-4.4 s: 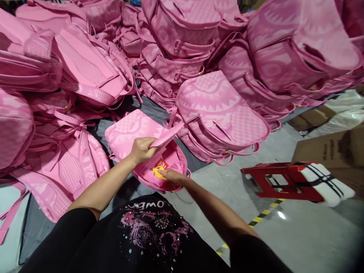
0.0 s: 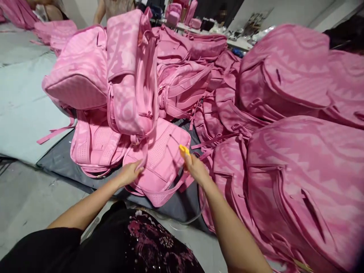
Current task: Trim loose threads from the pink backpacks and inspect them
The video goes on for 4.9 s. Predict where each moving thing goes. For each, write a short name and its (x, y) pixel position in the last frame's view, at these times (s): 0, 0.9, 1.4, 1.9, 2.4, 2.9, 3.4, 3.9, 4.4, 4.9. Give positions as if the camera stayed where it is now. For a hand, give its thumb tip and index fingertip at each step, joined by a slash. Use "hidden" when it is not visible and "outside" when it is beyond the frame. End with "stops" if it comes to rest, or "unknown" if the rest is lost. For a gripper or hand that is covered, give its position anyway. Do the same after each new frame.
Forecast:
yellow air blow gun: (197, 185) (175, 165) (172, 180) (198, 164) (224, 175) (203, 218) (155, 215) (164, 212) (170, 224) (154, 238)
pink shark-print backpack: (159, 161) (151, 167) (158, 171) (157, 169) (158, 168) (159, 169) (154, 167) (154, 171) (166, 167) (175, 169)
left hand: (142, 168)/(142, 162) (131, 151)/(122, 137) (143, 173)/(142, 174) (151, 167)/(151, 163) (156, 186)/(157, 181) (152, 181)/(154, 177) (133, 165)/(132, 168) (138, 170)/(147, 168) (150, 166)/(157, 181) (153, 198)/(160, 183)

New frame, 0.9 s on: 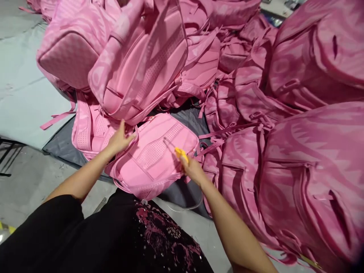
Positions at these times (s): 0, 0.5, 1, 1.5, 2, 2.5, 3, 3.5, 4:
yellow air blow gun: (181, 155) (177, 170) (207, 155) (237, 168) (207, 208) (157, 201) (166, 199) (172, 210) (156, 221)
pink shark-print backpack: (155, 155) (163, 161) (162, 158) (163, 157) (164, 159) (159, 155) (158, 159) (172, 157) (181, 159)
left hand: (135, 138)/(124, 123) (147, 162)/(146, 163) (156, 155)/(156, 151) (159, 174)/(161, 169) (156, 170)/(158, 166) (136, 152)/(136, 155) (141, 157)/(151, 156) (154, 154)/(161, 169) (157, 186)/(164, 172)
right hand: (181, 152)/(179, 157) (180, 162)/(185, 171) (200, 162)/(203, 170) (225, 176)/(226, 184) (201, 211)/(200, 210) (153, 205)/(156, 207) (163, 202)/(164, 201) (172, 213)/(172, 217) (152, 223)/(151, 226)

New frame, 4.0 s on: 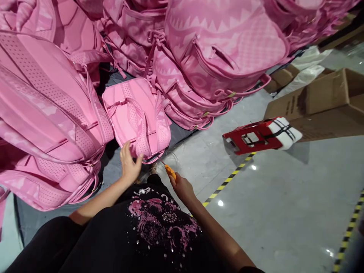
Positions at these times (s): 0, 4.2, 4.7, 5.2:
yellow air blow gun: (170, 172) (163, 108) (161, 120) (159, 131)
pink shark-print backpack: (138, 120) (132, 101) (137, 107) (139, 105)
left hand: (146, 155)/(140, 141) (129, 89)/(127, 94) (130, 92)/(128, 99) (134, 90)/(131, 98)
right hand: (169, 176)/(171, 178) (162, 112)/(168, 114) unknown

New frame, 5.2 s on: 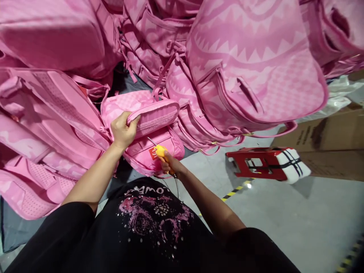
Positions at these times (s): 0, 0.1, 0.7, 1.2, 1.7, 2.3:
yellow air blow gun: (160, 152) (170, 157) (156, 145) (173, 154) (170, 163) (165, 149)
pink shark-print backpack: (142, 130) (142, 131) (139, 123) (136, 124) (130, 131) (132, 128)
right hand: (168, 153)/(167, 161) (171, 153)/(169, 161) (157, 144)/(150, 153) (170, 149)/(171, 155) (171, 163)/(179, 165) (162, 158)/(166, 155)

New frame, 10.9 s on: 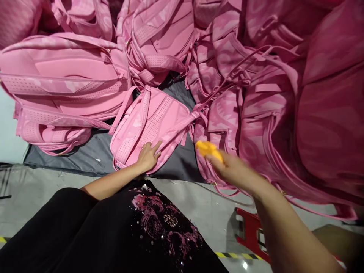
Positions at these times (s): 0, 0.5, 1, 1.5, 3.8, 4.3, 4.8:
yellow air blow gun: hidden (162, 182) (166, 172) (170, 186) hidden hidden (181, 155)
pink shark-print backpack: (149, 129) (150, 129) (154, 124) (158, 122) (156, 125) (154, 130) (152, 135)
left hand: (160, 151)/(159, 142) (120, 133)/(122, 139) (126, 123)/(140, 130) (130, 123)/(146, 130) (143, 124)/(151, 118) unknown

